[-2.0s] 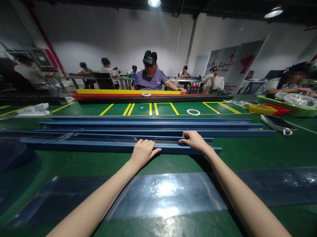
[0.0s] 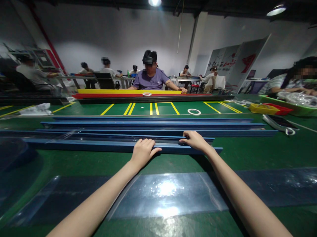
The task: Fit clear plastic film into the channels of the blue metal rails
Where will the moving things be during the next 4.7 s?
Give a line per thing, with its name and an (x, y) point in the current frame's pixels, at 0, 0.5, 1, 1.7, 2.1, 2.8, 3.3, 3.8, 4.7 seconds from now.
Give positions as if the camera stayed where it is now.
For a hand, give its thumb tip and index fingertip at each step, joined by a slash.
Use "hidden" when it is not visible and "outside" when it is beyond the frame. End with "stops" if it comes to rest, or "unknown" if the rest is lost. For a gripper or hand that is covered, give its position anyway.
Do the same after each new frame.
long blue metal rail lined with clear film: (131, 145) (131, 145) (131, 145) (130, 145) (133, 145) (138, 144) stops
right hand: (180, 140)/(185, 140) (180, 140)/(184, 140) (180, 140)/(184, 140) (170, 138)/(171, 140) (182, 140)/(178, 138) (185, 139)/(183, 137) stops

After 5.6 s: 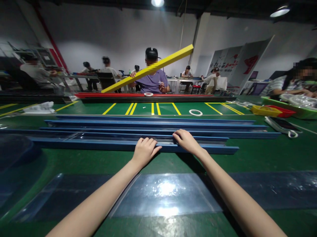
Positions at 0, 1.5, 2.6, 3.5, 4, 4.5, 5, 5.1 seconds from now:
right hand: (174, 134)/(174, 138) (181, 140)/(182, 139) stops

